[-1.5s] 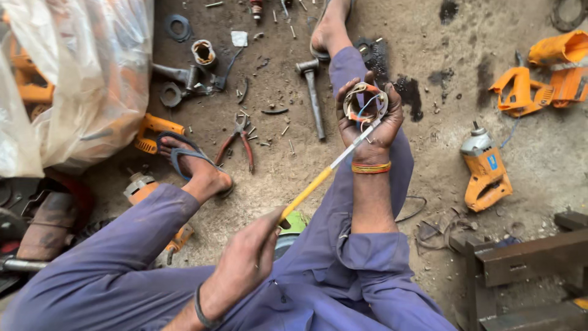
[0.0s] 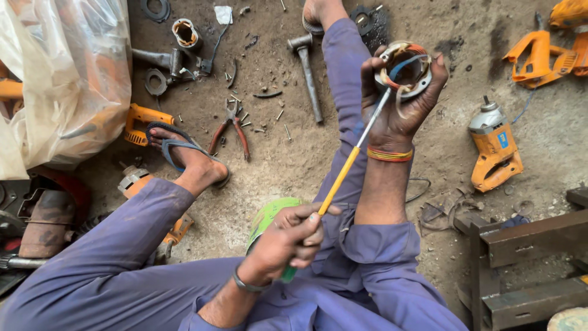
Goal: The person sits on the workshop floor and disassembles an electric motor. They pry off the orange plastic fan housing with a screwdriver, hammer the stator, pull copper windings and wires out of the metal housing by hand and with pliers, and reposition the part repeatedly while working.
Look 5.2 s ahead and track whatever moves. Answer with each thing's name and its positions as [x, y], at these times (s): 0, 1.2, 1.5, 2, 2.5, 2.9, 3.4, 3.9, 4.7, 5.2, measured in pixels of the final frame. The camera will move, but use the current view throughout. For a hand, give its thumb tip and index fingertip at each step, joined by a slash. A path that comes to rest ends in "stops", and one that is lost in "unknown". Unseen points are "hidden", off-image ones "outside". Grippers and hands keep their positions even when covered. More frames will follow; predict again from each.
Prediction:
motor stator with copper windings and blue wire: [403, 70] [386, 72] [382, 77] [348, 79] [273, 124] [249, 127] [253, 131] [240, 200] [222, 189] [221, 217]
long screwdriver with green handle and yellow shaft: [334, 188] [326, 174] [312, 185] [302, 175] [190, 182] [179, 171] [204, 203] [101, 204] [60, 219] [66, 231]
left hand: [318, 214]/[328, 201] [315, 197]/[320, 183] [307, 231]/[304, 190] [271, 228]/[270, 215] [227, 150]/[224, 142] [226, 131]/[226, 137] [196, 134]/[208, 159] [1, 160]/[54, 209] outside/[8, 244] outside/[17, 251]
right hand: [443, 61]/[402, 43] [426, 64]/[401, 46] [414, 58]/[386, 52] [367, 62]/[355, 59] [264, 154]/[263, 101] [245, 164]/[237, 118] [241, 165]/[239, 131] [242, 222]/[231, 192] [216, 212]/[215, 167] [231, 241]/[218, 210]

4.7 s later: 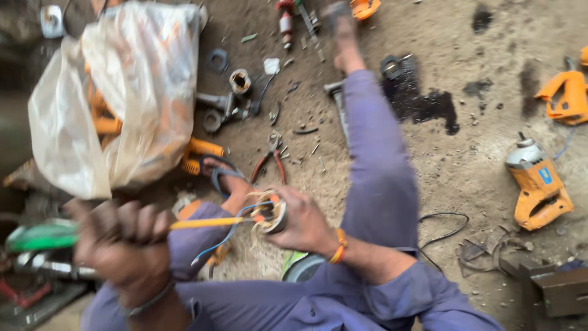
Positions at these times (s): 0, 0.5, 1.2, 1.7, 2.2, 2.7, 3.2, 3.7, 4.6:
motor stator with copper windings and blue wire: [269, 212] [265, 239] [297, 191] [328, 156] [329, 176] [323, 179] [329, 186] [328, 182] [457, 143]
long screwdriver with green handle and yellow shaft: [152, 228] [149, 242] [221, 234] [225, 222] [307, 116] stops
left hand: [67, 211]/[113, 246] [82, 214]/[114, 253] [177, 231]/[210, 251] [204, 212]/[209, 209] [313, 200]/[311, 188] [316, 202]/[310, 194] [309, 203]/[299, 182] [310, 207]/[310, 191] [315, 145]/[305, 144]
right hand: [263, 233]/[264, 193] [274, 262]/[263, 233] [292, 209]/[288, 181] [308, 178]/[322, 137] [309, 189]/[328, 162] [304, 201]/[325, 159] [312, 209]/[331, 169] [310, 208]/[322, 162] [493, 146]/[429, 134]

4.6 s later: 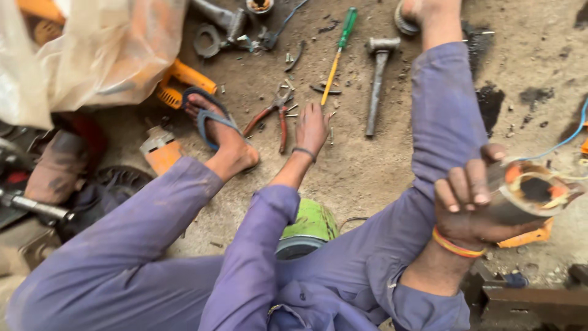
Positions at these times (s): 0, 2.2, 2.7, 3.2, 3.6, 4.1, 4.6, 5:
motor stator with copper windings and blue wire: [524, 191] [461, 213] [457, 214] [423, 191] [427, 153] [422, 137] [376, 128] [358, 147]
large combination pliers with bright red handles: hidden hidden hidden hidden [302, 175] [316, 242] [313, 207] [306, 193]
right hand: [566, 211]/[496, 168] [490, 216]/[451, 188] [490, 210]/[444, 191] [449, 184]/[418, 170] [463, 143]/[432, 127] [459, 123]/[429, 112] [404, 108]/[371, 110] [385, 124]/[352, 126]

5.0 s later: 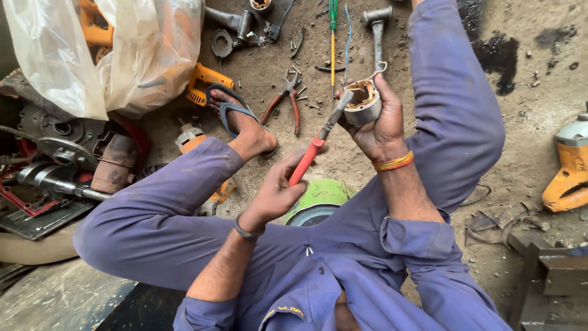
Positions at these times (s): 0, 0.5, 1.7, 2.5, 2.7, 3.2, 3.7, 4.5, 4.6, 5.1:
motor stator with copper windings and blue wire: [361, 102] [365, 114] [367, 117] [426, 93] [420, 92] [392, 102] [391, 104] [371, 111] [363, 116] [379, 100]
large combination pliers with bright red handles: [315, 147] [309, 136] [303, 153] [339, 171] [316, 158] [320, 145] [324, 150] [314, 152] [313, 149] [342, 179]
left hand: [303, 186]/[319, 148] [284, 161]/[306, 135] [273, 169]/[282, 139] [336, 204]/[337, 164] [311, 191]/[313, 151] [292, 187]/[318, 151] [294, 186]/[317, 150] [281, 166]/[293, 137] [286, 165]/[296, 134] [334, 234]/[357, 203]
right hand: [382, 74]/[352, 83] [377, 83]/[350, 101] [370, 94]/[358, 95] [459, 86]/[427, 63] [449, 88]/[424, 68] [406, 85]/[393, 78] [397, 93]/[391, 80] [413, 74]/[367, 78] [389, 68]/[351, 89] [390, 76]/[376, 81]

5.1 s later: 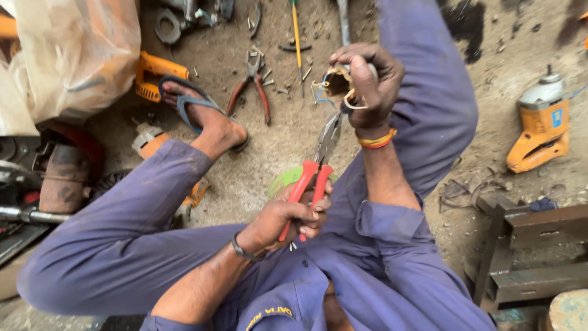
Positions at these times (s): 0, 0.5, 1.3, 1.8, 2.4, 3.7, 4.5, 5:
motor stator with copper windings and blue wire: [347, 84] [316, 118] [354, 97] [349, 99] [356, 100] [328, 76] [336, 87] [320, 95]
large combination pliers with bright red handles: [316, 173] [258, 157] [315, 170] [286, 150] [287, 153] [272, 164] [291, 163] [283, 158]
left hand: [313, 231]/[334, 196] [229, 168]/[245, 141] [322, 219]/[333, 174] [279, 190]/[281, 133] [280, 194]/[285, 143] [281, 193]/[280, 163] [296, 194]/[293, 145] [275, 178]/[271, 142]
right hand: [357, 57]/[342, 63] [331, 61]/[280, 116] [395, 69]/[372, 76] [379, 68]/[362, 82] [377, 87]/[361, 88] [356, 48]/[313, 49] [368, 64]/[323, 66] [319, 79]/[306, 74]

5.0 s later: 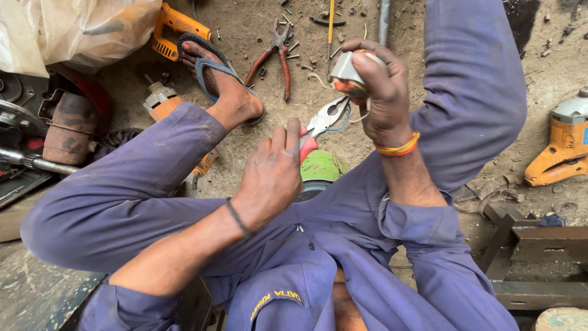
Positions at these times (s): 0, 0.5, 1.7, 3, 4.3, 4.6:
motor stator with copper windings and blue wire: [357, 75] [422, 100] [350, 102] [361, 83] [368, 76] [365, 98]
large combination pliers with bright red handles: [304, 139] [337, 173] [301, 176] [303, 158] [322, 160] [309, 159]
left hand: [294, 159]/[295, 120] [327, 199]/[336, 153] [276, 206]/[297, 151] [303, 190]/[301, 128] [330, 202]/[336, 170] [300, 190]/[312, 157]
right hand: [361, 57]/[345, 50] [476, 75]/[405, 67] [359, 76]/[324, 80] [385, 59]/[352, 54] [373, 66]/[374, 49] [455, 51]/[372, 57]

